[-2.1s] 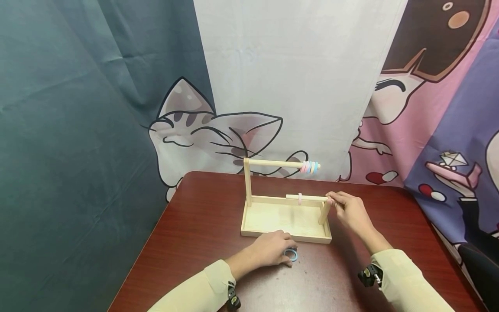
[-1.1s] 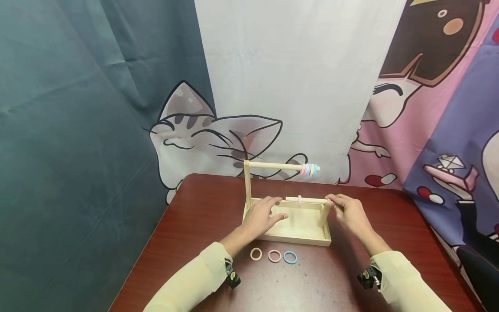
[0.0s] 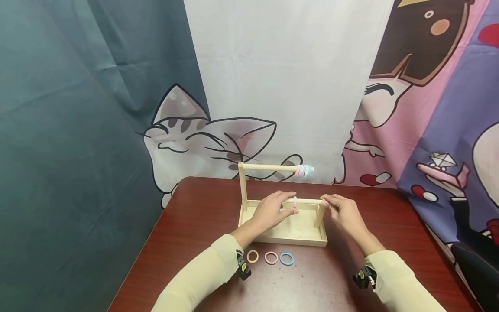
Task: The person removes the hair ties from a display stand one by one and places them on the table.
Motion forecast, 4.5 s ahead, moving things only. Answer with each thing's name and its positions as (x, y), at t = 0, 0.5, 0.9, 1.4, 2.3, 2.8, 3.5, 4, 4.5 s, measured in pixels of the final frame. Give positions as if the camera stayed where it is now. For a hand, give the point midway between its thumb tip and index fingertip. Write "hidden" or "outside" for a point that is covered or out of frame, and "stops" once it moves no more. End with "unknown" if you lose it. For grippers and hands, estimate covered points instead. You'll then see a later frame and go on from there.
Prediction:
light pink hair tie: (295, 202) (293, 201) (288, 200) (281, 200) (278, 209) (286, 223) (300, 238) (304, 251) (305, 258)
left hand: (298, 202) (296, 202) (291, 202) (285, 202) (282, 212) (291, 227) (304, 241) (308, 252) (309, 259)

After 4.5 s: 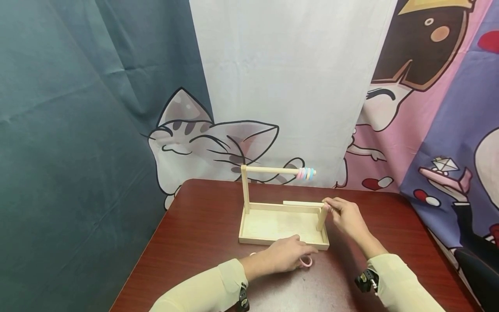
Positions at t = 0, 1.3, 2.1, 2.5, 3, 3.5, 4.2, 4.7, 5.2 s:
left hand: (310, 262) (310, 266) (316, 262) (314, 253) (306, 241) (293, 230) (272, 209) (256, 196) (244, 185)

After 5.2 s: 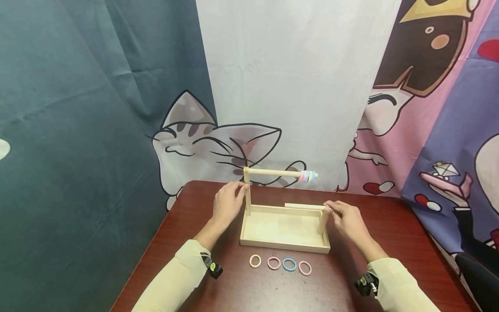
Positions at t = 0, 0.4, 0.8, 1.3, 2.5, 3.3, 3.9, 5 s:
left hand: (246, 187) (243, 178) (247, 170) (251, 170) stops
right hand: (326, 207) (326, 207) (326, 207) (326, 207) (316, 183) (311, 178) (313, 179) (322, 183)

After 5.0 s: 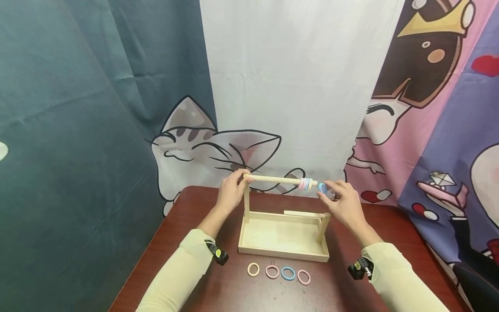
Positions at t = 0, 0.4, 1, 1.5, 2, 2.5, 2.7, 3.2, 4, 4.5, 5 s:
blue hair tie: (323, 188) (326, 197) (330, 208) (332, 217) (331, 228) (328, 241) (327, 246) (324, 255) (321, 271) (319, 274) (318, 275)
right hand: (322, 190) (324, 198) (328, 210) (331, 220) (329, 232) (324, 245) (323, 249) (321, 259) (317, 276) (314, 279) (313, 279)

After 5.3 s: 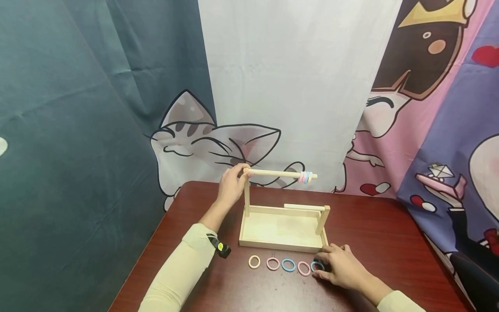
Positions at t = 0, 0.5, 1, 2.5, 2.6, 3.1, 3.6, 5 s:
cream hair tie: (310, 178) (310, 178) (310, 178) (310, 178) (310, 178) (311, 177) (315, 178) (326, 190)
right hand: (313, 269) (320, 251) (327, 224) (311, 180) (310, 180) (309, 179) (314, 178) (324, 191)

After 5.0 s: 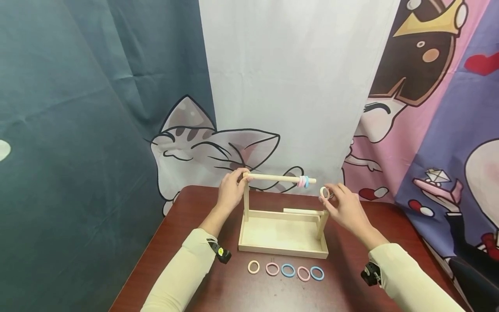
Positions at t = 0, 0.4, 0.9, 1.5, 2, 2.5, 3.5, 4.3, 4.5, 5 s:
cream hair tie: (325, 193) (322, 200) (317, 208) (305, 219) (295, 228) (288, 238) (271, 260) (258, 276) (254, 279) (251, 287)
right hand: (323, 195) (320, 202) (315, 210) (303, 222) (292, 231) (285, 242) (269, 263) (254, 279) (252, 283) (248, 293)

